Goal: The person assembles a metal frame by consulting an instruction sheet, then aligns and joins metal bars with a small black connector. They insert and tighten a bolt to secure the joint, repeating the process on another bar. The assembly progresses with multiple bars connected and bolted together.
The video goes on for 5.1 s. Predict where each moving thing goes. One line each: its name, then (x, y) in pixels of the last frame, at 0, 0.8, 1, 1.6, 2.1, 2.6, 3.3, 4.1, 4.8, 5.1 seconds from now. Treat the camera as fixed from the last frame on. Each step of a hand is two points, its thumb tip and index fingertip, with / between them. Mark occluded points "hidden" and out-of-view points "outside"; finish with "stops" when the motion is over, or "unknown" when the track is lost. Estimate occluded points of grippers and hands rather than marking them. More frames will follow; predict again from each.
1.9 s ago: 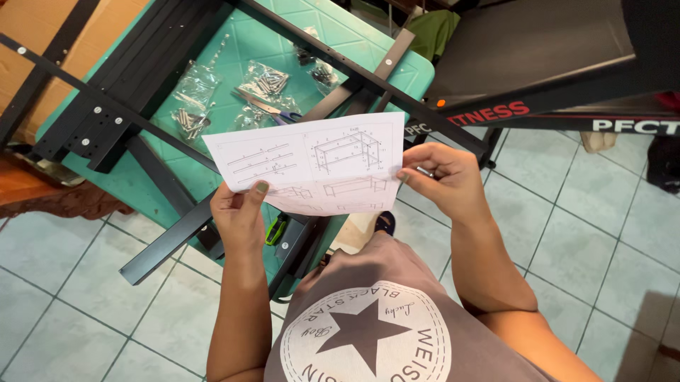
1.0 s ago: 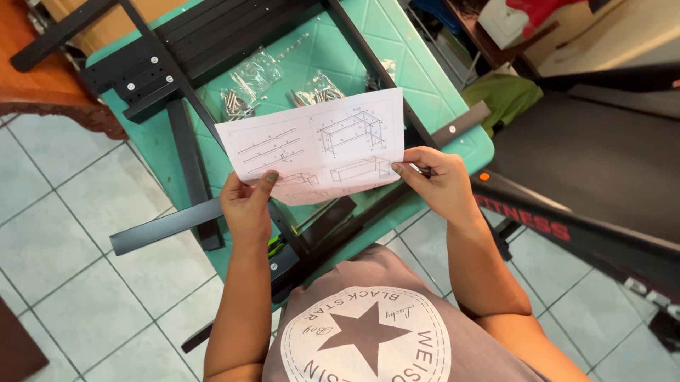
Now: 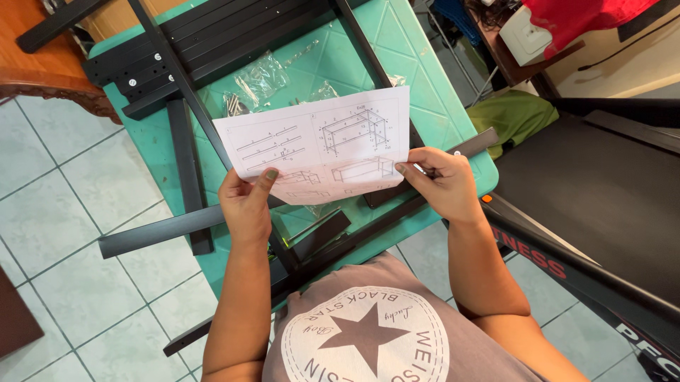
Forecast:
white instruction sheet: (318, 145) (316, 145) (316, 145) (317, 145) (317, 143) (316, 143) (374, 102) outside stops
small silver bolt: (421, 169) (418, 168) (418, 168) (419, 169) (420, 168) (420, 168) (463, 144) hidden hidden (208, 19)
left hand: (272, 172)/(263, 159) (269, 170)/(261, 158) (269, 170)/(261, 157) (270, 169)/(261, 156) (269, 169)/(261, 155) (269, 170)/(261, 157) (291, 179)/(262, 144) (202, 209)/(183, 194) (127, 68)/(118, 61) (128, 17)/(129, 24)
right hand: (401, 165)/(402, 160) (398, 165)/(400, 160) (398, 166)/(399, 160) (399, 167)/(400, 159) (401, 167)/(401, 159) (401, 168)/(400, 160) (445, 132)/(450, 135) (311, 145)/(321, 152) (226, 54)/(240, 65) (192, 22)/(208, 20)

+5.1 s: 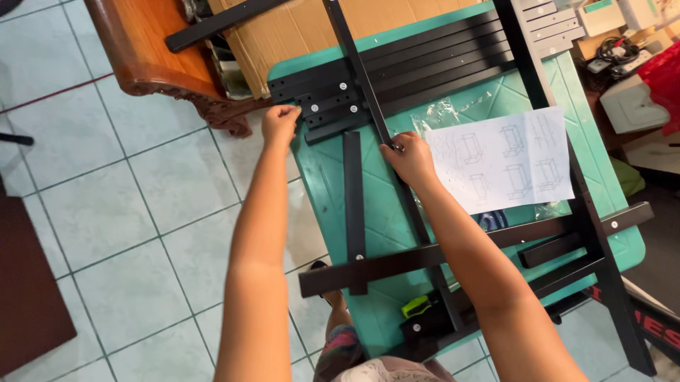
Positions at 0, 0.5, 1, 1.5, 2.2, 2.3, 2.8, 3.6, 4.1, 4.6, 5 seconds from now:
black square metal tube with sticker: (433, 66) (424, 70) (297, 117) (222, 175) (271, 289) (325, 299) outside outside outside outside outside
small silver bolt: (397, 147) hidden hidden hidden hidden hidden hidden outside outside outside outside
left hand: (300, 110)/(295, 113) (298, 104)/(294, 106) (223, 132)/(227, 127) (200, 178)/(201, 174) (261, 319)/(258, 297) (323, 348)/(321, 323) outside outside outside outside/(569, 381) outside
right hand: (382, 149)/(393, 146) (384, 146)/(397, 147) (384, 143)/(400, 154) (354, 173)/(369, 180) (373, 330)/(379, 302) (418, 376)/(427, 348) outside outside outside outside outside

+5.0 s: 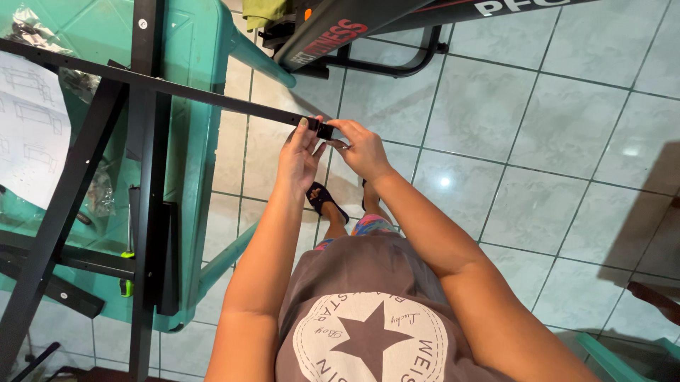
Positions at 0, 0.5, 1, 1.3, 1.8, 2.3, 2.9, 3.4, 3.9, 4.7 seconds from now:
black square metal tube with sticker: (323, 132) (325, 138) (361, 138) (352, 151) (352, 155) (334, 141) (329, 137) stops
small silver bolt: (339, 144) (346, 148) (396, 140) (384, 150) (377, 172) (347, 163) (348, 154) stops
left hand: (300, 122)/(310, 119) (302, 125)/(312, 120) (301, 129)/(315, 124) (305, 127)/(318, 125) (315, 121)/(324, 125) (309, 125)/(317, 129) (310, 125)/(316, 130) (307, 127)/(314, 127) (308, 128)/(314, 127) (309, 127)/(314, 133)
right hand: (327, 140)/(329, 120) (335, 144)/(332, 123) (379, 137)/(364, 119) (363, 155)/(349, 139) (354, 171)/(347, 145) (331, 155)/(334, 137) (335, 146)/(334, 126) stops

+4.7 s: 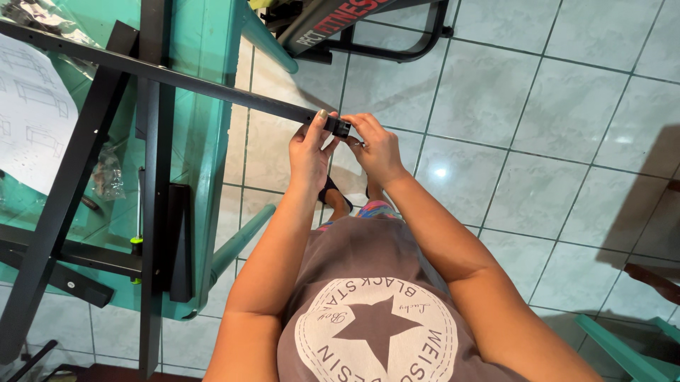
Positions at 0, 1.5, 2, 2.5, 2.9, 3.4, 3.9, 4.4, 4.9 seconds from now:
black square metal tube with sticker: (339, 128) (343, 123) (345, 123) (347, 123) (345, 123) (346, 122) (346, 123) (350, 120) (351, 122)
left hand: (319, 116)/(324, 122) (325, 114)/(326, 124) (311, 121)/(326, 123) (333, 140)/(330, 125) (339, 144)/(331, 123) (340, 143)/(336, 120) (330, 146)/(327, 123) (325, 144)/(323, 124) (354, 140)/(348, 116)

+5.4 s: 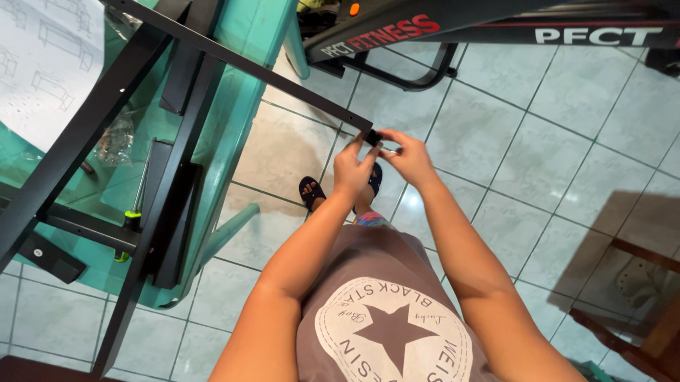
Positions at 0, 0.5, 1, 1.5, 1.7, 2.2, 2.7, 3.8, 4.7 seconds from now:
black square metal tube with sticker: (372, 138) (354, 156) (347, 157) (355, 153) (350, 151) (338, 140) (347, 145) (348, 144) (314, 162)
small silver bolt: (391, 152) (392, 153) (366, 169) (369, 166) (370, 159) (370, 158) (374, 160) (371, 159) hidden
left hand: (378, 147)/(368, 130) (360, 164)/(352, 148) (352, 167)/(344, 153) (358, 168)/(348, 144) (355, 170)/(348, 143) (351, 157)/(340, 132) (354, 158)/(342, 134) (352, 155)/(349, 138) (257, 170)/(257, 166)
right hand: (383, 151)/(381, 132) (374, 149)/(369, 143) (345, 174)/(352, 150) (351, 162)/(357, 150) (351, 159)/(357, 146) (351, 153)/(353, 136) (352, 154)/(357, 138) (348, 153)/(354, 137) (318, 170)/(322, 154)

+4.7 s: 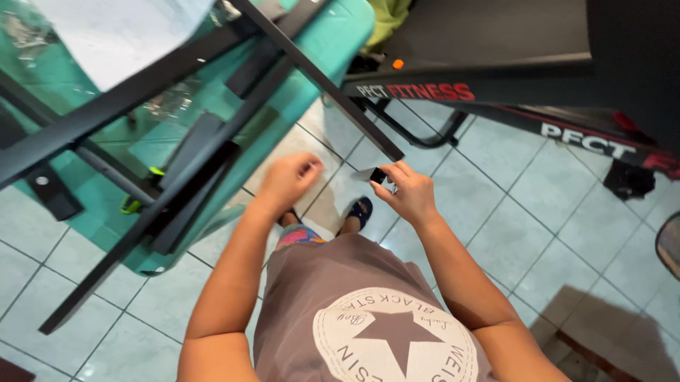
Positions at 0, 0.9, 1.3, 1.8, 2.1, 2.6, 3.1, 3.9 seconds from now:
black square metal tube with sticker: (372, 175) (382, 127) (372, 139) (382, 193) (418, 231) (428, 270) (417, 273) (427, 253)
long black metal bar with holes: (76, 123) (158, 197) (183, 209) (274, 253) (308, 265) (327, 274) (337, 281) (323, 299)
left hand: (319, 169)/(317, 166) (227, 153)/(209, 123) (235, 178)/(211, 152) (292, 246)/(294, 250) (318, 272)/(315, 263) (322, 277)/(327, 270) (321, 289)/(329, 275) (319, 304)/(321, 294)
right hand: (373, 183)/(381, 170) (376, 128)/(390, 128) (384, 136)/(398, 136) (403, 193)/(415, 191) (433, 229)/(442, 231) (441, 271)/(454, 268) (452, 275)/(463, 272) (440, 257)/(454, 254)

